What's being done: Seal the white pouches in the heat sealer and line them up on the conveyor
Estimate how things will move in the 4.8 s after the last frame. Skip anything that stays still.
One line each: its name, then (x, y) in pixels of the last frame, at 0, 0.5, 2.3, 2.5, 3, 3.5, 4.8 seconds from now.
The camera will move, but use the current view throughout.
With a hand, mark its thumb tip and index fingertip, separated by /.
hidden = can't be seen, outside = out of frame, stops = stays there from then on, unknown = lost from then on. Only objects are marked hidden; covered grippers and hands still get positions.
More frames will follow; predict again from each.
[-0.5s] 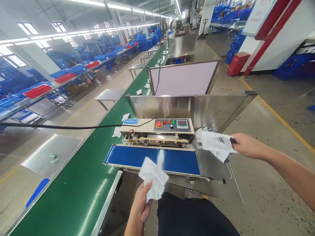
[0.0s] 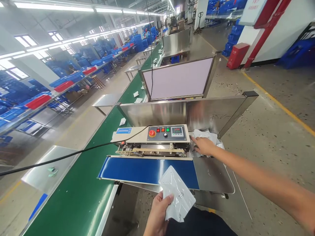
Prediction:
white pouch: (176, 193) (191, 178) (181, 164) (169, 164) stops
white pouch: hidden hidden (196, 177) (193, 173) (196, 171) (189, 166) (129, 161)
left hand: (172, 193)/(172, 190) (188, 179)/(184, 179) (175, 157)/(174, 162) (183, 169)/(180, 164) (192, 164)/(194, 171) (183, 156)/(186, 163) (194, 160)/(195, 166)
right hand: (196, 148)/(192, 139) (203, 176)/(190, 165) (190, 161)/(191, 162) (189, 160)/(190, 159) (202, 168)/(202, 170) (192, 159)/(195, 162) (205, 162)/(209, 166)

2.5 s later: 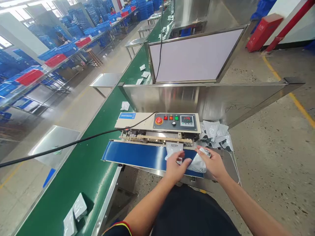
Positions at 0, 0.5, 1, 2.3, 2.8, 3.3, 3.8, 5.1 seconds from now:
white pouch: (198, 163) (203, 161) (194, 155) (132, 146) (132, 146) hidden hidden hidden
white pouch: hidden hidden hidden (214, 155) (181, 151) (146, 157) (146, 157) hidden
white pouch: hidden hidden hidden hidden hidden (226, 142) (208, 159) (172, 148)
left hand: (188, 157)/(185, 152) (198, 154)/(198, 160) (188, 145)/(190, 151) (199, 149)/(199, 155) (175, 146)/(173, 146) (199, 155)/(196, 147) (200, 154)/(204, 162) (108, 158)/(112, 161)
right hand: (195, 150)/(195, 148) (209, 159)/(207, 159) (198, 148)/(199, 151) (211, 152)/(214, 156) (205, 132)/(207, 130) (219, 144)/(223, 143) (218, 158)/(217, 161) (109, 157)/(115, 156)

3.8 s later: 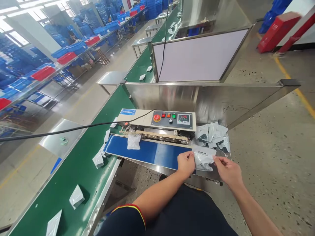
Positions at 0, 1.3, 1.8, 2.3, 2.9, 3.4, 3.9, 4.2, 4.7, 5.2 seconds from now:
white pouch: (204, 159) (170, 145) (170, 145) (170, 145) (170, 145) hidden hidden hidden hidden hidden
bunch of white pouches: hidden (113, 144) (109, 145) (102, 160) (101, 162) (119, 166) (210, 128) (209, 132) (214, 132) (214, 132)
white pouch: hidden (49, 211) (49, 211) (49, 211) (68, 205) (94, 192) (175, 170) (187, 165) (193, 155) (200, 155)
left hand: (195, 151)/(198, 160) (109, 152)/(112, 154) (105, 162)/(108, 165) (85, 180)/(88, 178) (86, 201)/(88, 204) (101, 189)/(101, 191) (169, 167)/(165, 168) (181, 162)/(177, 165) (185, 149)/(187, 154) (194, 147)/(194, 152)
right hand: (212, 156)/(211, 160) (109, 150)/(115, 150) (111, 148)/(114, 146) (105, 164)/(104, 159) (102, 167)/(103, 163) (119, 166)/(127, 169) (208, 133)/(207, 135) (202, 127)/(210, 118) (200, 160)/(194, 159) (206, 151)/(204, 154)

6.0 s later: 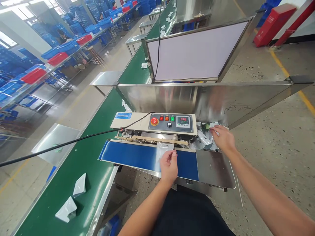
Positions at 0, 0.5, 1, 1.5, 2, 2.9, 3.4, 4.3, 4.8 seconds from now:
white pouch: hidden (211, 162) (182, 154) (155, 151) (155, 151) (155, 151) hidden hidden hidden
white pouch: hidden hidden (215, 145) (219, 165) (199, 158) (150, 151) (150, 151) hidden hidden
white pouch: hidden hidden hidden hidden hidden (214, 160) (199, 155) (191, 133) (191, 133)
white pouch: hidden hidden hidden hidden hidden hidden hidden (91, 155) (108, 140)
left hand: (175, 152)/(176, 152) (203, 155)/(205, 162) (174, 147)/(175, 149) (211, 160)/(215, 155) (191, 148)/(192, 156) (207, 152)/(208, 149) (193, 149)/(193, 151) (99, 166)/(105, 165) (74, 227)/(85, 222)
right hand: (214, 130)/(211, 129) (218, 157)/(217, 158) (205, 144)/(208, 142) (219, 154)/(219, 159) (203, 152)/(206, 156) (220, 158)/(220, 159) (208, 153)/(214, 152) (108, 161)/(117, 159) (110, 142)/(114, 138)

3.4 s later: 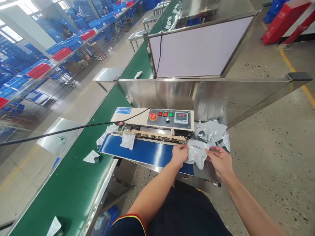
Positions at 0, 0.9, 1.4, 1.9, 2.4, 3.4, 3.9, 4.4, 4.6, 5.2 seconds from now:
white pouch: (197, 153) (191, 131) (191, 131) (191, 131) hidden hidden hidden hidden hidden hidden
white pouch: hidden (65, 219) (65, 219) (77, 205) (82, 187) (183, 164) (198, 157) (187, 149) (179, 148) (109, 133)
white pouch: hidden (92, 147) (109, 134) (105, 143) (84, 171) (207, 127) (207, 127) hidden hidden hidden
left hand: (190, 145)/(190, 147) (100, 158)/(105, 157) (76, 212)/(86, 209) (82, 205)/(86, 206) (95, 182)/(99, 179) (184, 161)/(185, 160) (190, 154)/(191, 156) (184, 142)/(182, 151) (174, 143)/(175, 150) (216, 154)/(216, 145)
right hand: (204, 149)/(211, 149) (108, 153)/(117, 152) (111, 137)/(114, 133) (111, 149)/(109, 143) (91, 169)/(91, 171) (199, 149)/(194, 143) (203, 154)/(199, 157) (194, 145)/(194, 150) (191, 142)/(190, 148) (218, 151)/(219, 153)

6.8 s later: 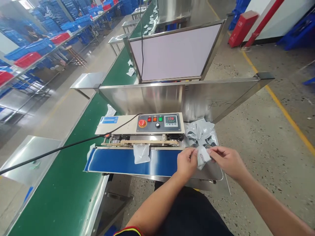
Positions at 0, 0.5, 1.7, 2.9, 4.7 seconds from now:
white pouch: (203, 156) (190, 156) (133, 153) hidden hidden
white pouch: hidden hidden (204, 162) (146, 154) hidden
white pouch: hidden hidden hidden (203, 143) (134, 154)
left hand: (197, 150)/(200, 151) (184, 147)/(185, 153) (195, 156)/(199, 164) (193, 158)/(190, 148) (195, 153)/(196, 145)
right hand: (208, 150)/(207, 155) (197, 150)/(197, 155) (212, 153)/(209, 161) (203, 140)/(206, 143) (208, 139)/(216, 139)

